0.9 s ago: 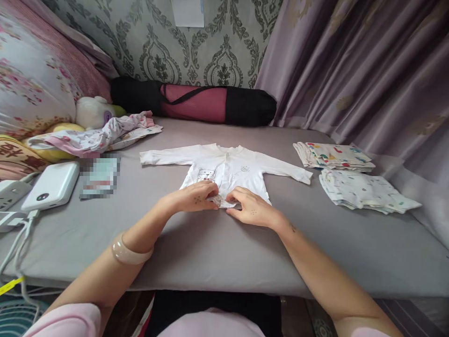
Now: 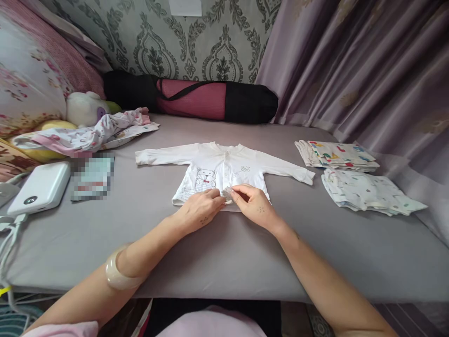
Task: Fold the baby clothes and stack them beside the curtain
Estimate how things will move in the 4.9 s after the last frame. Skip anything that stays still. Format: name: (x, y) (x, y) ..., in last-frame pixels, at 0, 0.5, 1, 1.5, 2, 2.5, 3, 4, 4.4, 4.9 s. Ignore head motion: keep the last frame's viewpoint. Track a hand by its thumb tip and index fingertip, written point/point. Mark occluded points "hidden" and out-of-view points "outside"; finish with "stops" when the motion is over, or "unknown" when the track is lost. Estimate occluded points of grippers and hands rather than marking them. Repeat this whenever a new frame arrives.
left hand: (224, 204)/(222, 207) (210, 190)/(201, 200) (188, 188)/(181, 193) (182, 202)/(169, 209) (164, 169)/(157, 180) (142, 152)/(140, 158) (137, 147)/(138, 147) (140, 149)/(141, 149) (168, 149)/(171, 149) (169, 153)/(165, 149)
right hand: (231, 192)/(227, 193) (225, 207)/(230, 218) (192, 164)/(190, 156) (177, 162)/(185, 154) (205, 149)/(211, 143) (201, 150)/(201, 144) (195, 144)/(194, 143) (188, 159)/(180, 160) (196, 149)/(197, 147) (189, 152)/(195, 145)

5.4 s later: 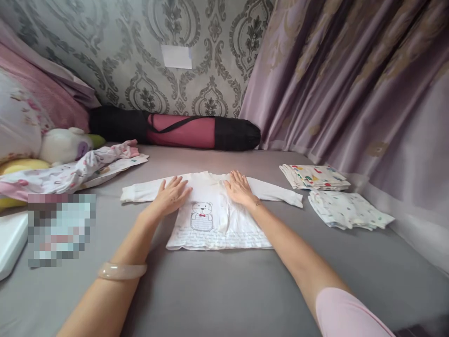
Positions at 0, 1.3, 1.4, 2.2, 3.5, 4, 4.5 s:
left hand: (188, 190)/(186, 183) (205, 271)/(212, 248) (209, 264)/(213, 244) (199, 234)/(197, 222) (232, 225)/(230, 211) (261, 205)/(263, 201) (246, 187)/(248, 181)
right hand: (224, 182)/(229, 174) (241, 263)/(233, 250) (238, 253)/(230, 246) (243, 234)/(237, 216) (274, 189)/(269, 188) (293, 198)/(293, 192) (293, 176)/(291, 176)

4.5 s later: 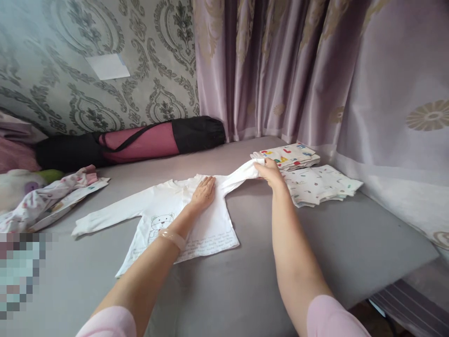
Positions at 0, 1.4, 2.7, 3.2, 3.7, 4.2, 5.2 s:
white long-sleeved baby shirt: (184, 213) (195, 217) (194, 218) (197, 217) (193, 216) (190, 218) (195, 218)
left hand: (213, 186)/(216, 179) (206, 178)/(203, 174) (173, 186)/(172, 193) (169, 190)/(166, 190) (162, 190)/(165, 181) (171, 190)/(176, 182) (186, 192)/(182, 184)
right hand: (255, 164)/(255, 164) (211, 161)/(210, 161) (201, 190)/(205, 180) (203, 190)/(207, 180) (180, 192)/(183, 182) (172, 199)/(176, 187) (203, 189)/(211, 177)

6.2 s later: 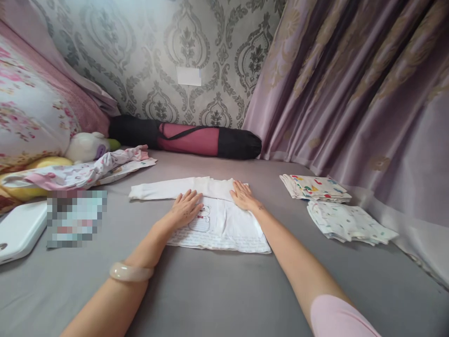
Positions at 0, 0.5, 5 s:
left hand: (201, 205)/(202, 195) (199, 202)/(200, 196) (147, 191)/(141, 187)
right hand: (232, 189)/(234, 181) (226, 185)/(230, 178) (249, 195)/(246, 189)

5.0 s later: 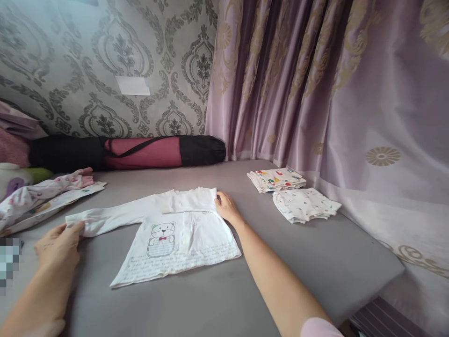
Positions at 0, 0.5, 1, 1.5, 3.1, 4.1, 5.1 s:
right hand: (217, 199)/(214, 194) (214, 200)/(211, 193) (213, 201)/(210, 197) (214, 201)/(210, 197) (210, 197)/(204, 197) (212, 201)/(205, 197) (185, 203)/(186, 194)

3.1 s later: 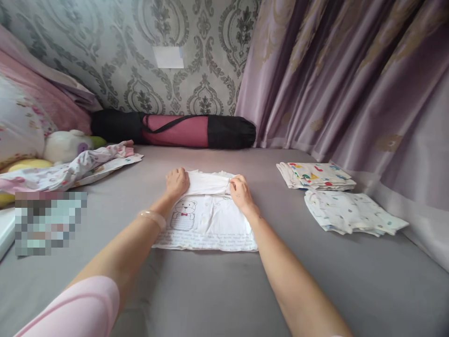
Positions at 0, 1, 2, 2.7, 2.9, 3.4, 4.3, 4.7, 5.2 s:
left hand: (186, 173)/(185, 172) (182, 192)/(182, 183) (181, 207)/(186, 199) (168, 209)/(170, 205) (169, 209)/(172, 202) (169, 209)/(178, 196) (189, 219)/(192, 204) (188, 218)/(190, 202) (161, 232)/(164, 213)
right hand: (232, 184)/(226, 183) (235, 188)/(228, 183) (207, 185)/(209, 177) (174, 180)/(182, 170) (174, 183)/(183, 173) (190, 177)/(192, 172) (227, 202)/(232, 183) (249, 233)/(245, 215) (258, 255)/(241, 242)

